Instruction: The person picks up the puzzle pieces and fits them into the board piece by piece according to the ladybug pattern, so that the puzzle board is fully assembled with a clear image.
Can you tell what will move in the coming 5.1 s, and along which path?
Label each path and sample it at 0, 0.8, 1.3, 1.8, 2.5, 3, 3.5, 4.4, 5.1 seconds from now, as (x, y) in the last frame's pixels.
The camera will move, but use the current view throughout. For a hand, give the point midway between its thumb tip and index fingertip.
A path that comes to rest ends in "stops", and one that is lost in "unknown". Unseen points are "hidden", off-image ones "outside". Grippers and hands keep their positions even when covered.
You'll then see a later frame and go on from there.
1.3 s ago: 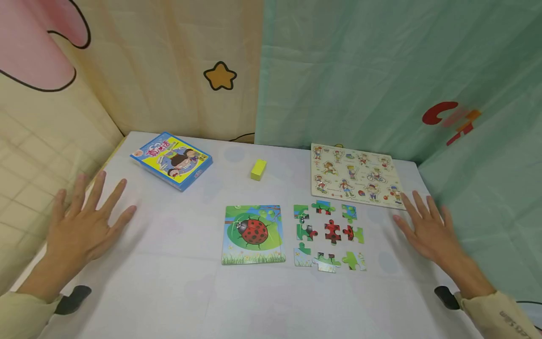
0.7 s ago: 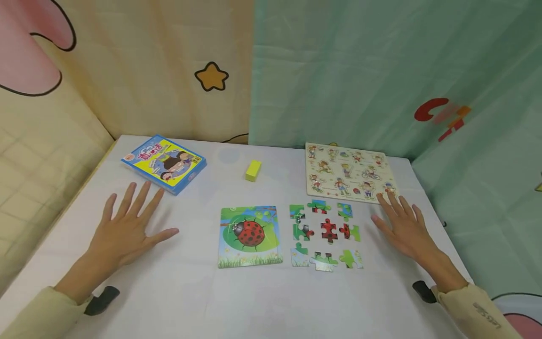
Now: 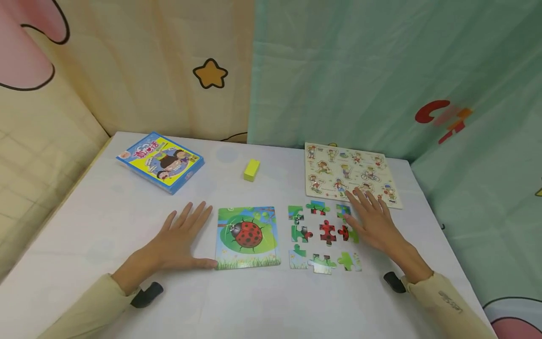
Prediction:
green corner puzzle piece with ladybug antennae: (296, 214) (296, 214) (296, 214) (296, 214) (296, 214) (283, 211) (255, 217) (241, 216) (240, 214)
left hand: (211, 235) (224, 236) (230, 235) (232, 233) (231, 233) (232, 232) (231, 233) (227, 230) (228, 229)
right hand: (346, 205) (311, 208) (296, 211) (295, 214) (294, 215) (282, 214) (254, 221) (240, 220) (238, 221)

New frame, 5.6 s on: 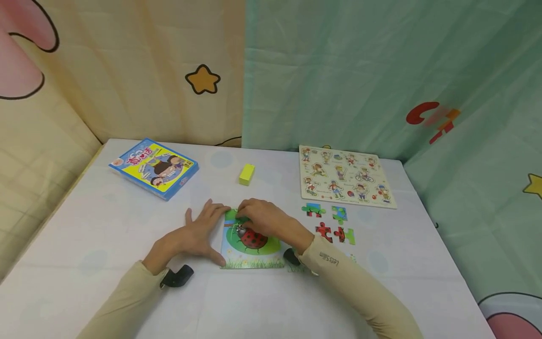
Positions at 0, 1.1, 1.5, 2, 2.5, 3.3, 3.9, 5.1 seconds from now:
blue, green and red edge puzzle piece: (313, 209) (313, 209) (313, 209) (314, 208) (312, 209) (284, 214) (264, 219) (251, 217)
right hand: (236, 224) (281, 210) (305, 211) (309, 213) (308, 214) (283, 219) (263, 225) (249, 226)

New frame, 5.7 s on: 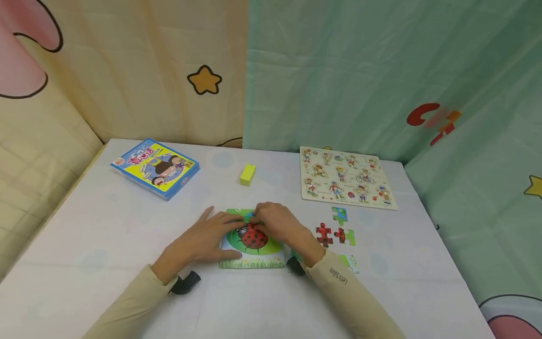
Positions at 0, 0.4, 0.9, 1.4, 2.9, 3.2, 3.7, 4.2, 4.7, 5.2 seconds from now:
blue and green corner puzzle piece: (340, 215) (340, 215) (340, 215) hidden (341, 215) (341, 215) (337, 214) (320, 215) (297, 219) (277, 219)
right hand: (249, 227) (251, 226) (264, 225) (308, 215) (336, 219) (335, 219) (332, 218) (315, 218) (293, 225) (273, 226)

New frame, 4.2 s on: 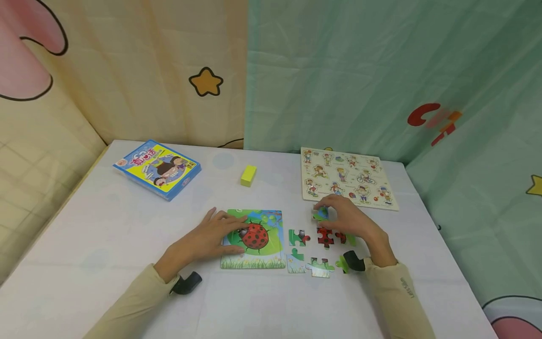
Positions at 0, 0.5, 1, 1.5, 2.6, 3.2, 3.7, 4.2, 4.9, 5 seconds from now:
blue and green corner puzzle piece: (321, 215) (298, 219) (278, 219) (273, 220) (272, 216) stops
left hand: (244, 239) (244, 239) (244, 239) (244, 239) (242, 249) (239, 246) (231, 242) stops
right hand: (316, 218) (294, 225) (274, 227) (267, 229) (268, 226) (267, 227) (270, 226) (280, 225) (297, 239) (297, 239)

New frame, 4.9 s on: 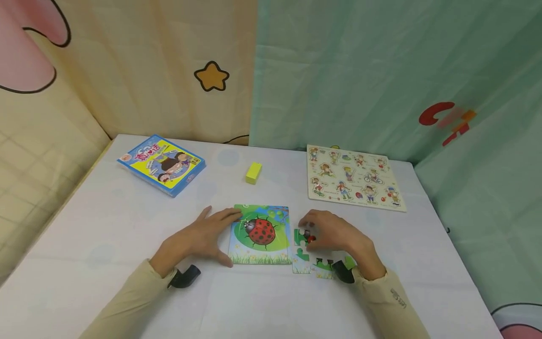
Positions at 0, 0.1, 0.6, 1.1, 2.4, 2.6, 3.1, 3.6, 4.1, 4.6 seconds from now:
green edge puzzle piece with red tab: (303, 236) (303, 236) (304, 234) (302, 230) (247, 229) (244, 230) stops
left hand: (236, 241) (236, 241) (235, 241) (236, 240) (235, 239) (236, 234) stops
right hand: (302, 240) (302, 239) (302, 237) (302, 236) (249, 233) (246, 235) stops

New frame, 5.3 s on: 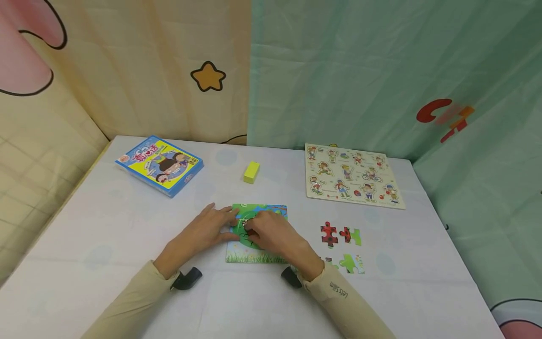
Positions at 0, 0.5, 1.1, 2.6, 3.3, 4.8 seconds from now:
red black-spotted puzzle piece: (329, 234) (329, 234) (329, 234) (329, 233) (329, 234) (283, 229)
right hand: (247, 239) (246, 241) (249, 235) (322, 238) (323, 240) (278, 235)

